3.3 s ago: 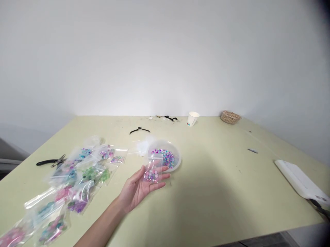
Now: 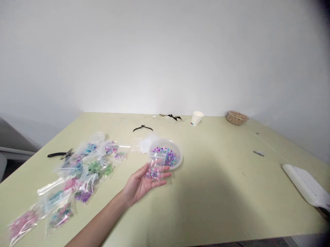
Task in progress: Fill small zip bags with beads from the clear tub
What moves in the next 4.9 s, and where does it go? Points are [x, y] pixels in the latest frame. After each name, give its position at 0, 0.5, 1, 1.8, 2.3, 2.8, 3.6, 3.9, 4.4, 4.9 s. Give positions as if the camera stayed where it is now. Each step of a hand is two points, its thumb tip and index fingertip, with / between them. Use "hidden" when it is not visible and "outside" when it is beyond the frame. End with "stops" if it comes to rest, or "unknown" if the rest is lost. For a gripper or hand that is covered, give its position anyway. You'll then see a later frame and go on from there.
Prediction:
small clear zip bag of mixed pink, purple and blue beads: [155, 167] [155, 167] [144, 178] [143, 170] [142, 171] [141, 169] [140, 168] [141, 167] [140, 170] [141, 174]
left hand: [150, 164]/[162, 162] [149, 162]/[161, 160] [144, 162]/[154, 165] [157, 172]/[150, 169] [156, 170]/[150, 171] [155, 169]/[146, 172] [153, 167]/[146, 171] [154, 167]/[146, 171] [154, 168]/[152, 166] [131, 157]/[153, 156]

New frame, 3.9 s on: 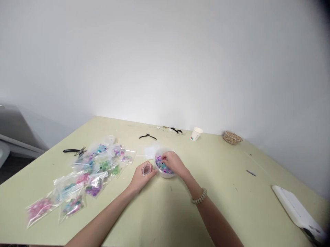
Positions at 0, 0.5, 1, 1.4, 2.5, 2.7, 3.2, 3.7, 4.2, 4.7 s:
small clear zip bag of mixed pink, purple and blue beads: [147, 169] [146, 171] [149, 174] [155, 178] [155, 189] [155, 187] [152, 189] [120, 177] [82, 184] hidden
left hand: [159, 169]/[151, 173] [159, 171]/[157, 169] [144, 157]/[160, 160] [154, 167]/[156, 171] [158, 174]/[153, 182] [154, 170]/[152, 182] [158, 174]/[154, 178] [127, 164]/[124, 169] [99, 157]/[96, 162] [97, 179]/[98, 163]
right hand: [163, 161]/[160, 162] [148, 168]/[145, 170] [152, 165]/[155, 171] [158, 170]/[158, 179] [160, 178]/[154, 184] [159, 177]/[155, 184] [159, 178]/[154, 184] [152, 182]/[149, 191] [149, 182]/[148, 192] [147, 183]/[149, 194]

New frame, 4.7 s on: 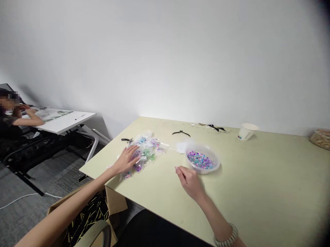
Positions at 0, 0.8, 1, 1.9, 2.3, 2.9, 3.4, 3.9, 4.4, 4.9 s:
small empty clear zip bag: hidden hidden hidden hidden hidden [177, 143] [176, 161] [177, 161] stops
left hand: [140, 157]/[140, 147] [151, 155]/[150, 141] [152, 155]/[153, 143] [150, 149]/[149, 146] [153, 149]/[152, 141] [174, 147]/[177, 147] [171, 167]/[174, 164] [171, 166]/[175, 165] [176, 167]/[179, 167] [175, 166]/[177, 169]
right hand: [177, 168]/[179, 179] [170, 172]/[171, 181] [170, 171]/[170, 181] [160, 179]/[163, 187] [159, 183]/[163, 188] [168, 171]/[170, 179] [173, 163]/[172, 168] [175, 162]/[173, 168] [176, 162]/[176, 172] [175, 163]/[175, 172]

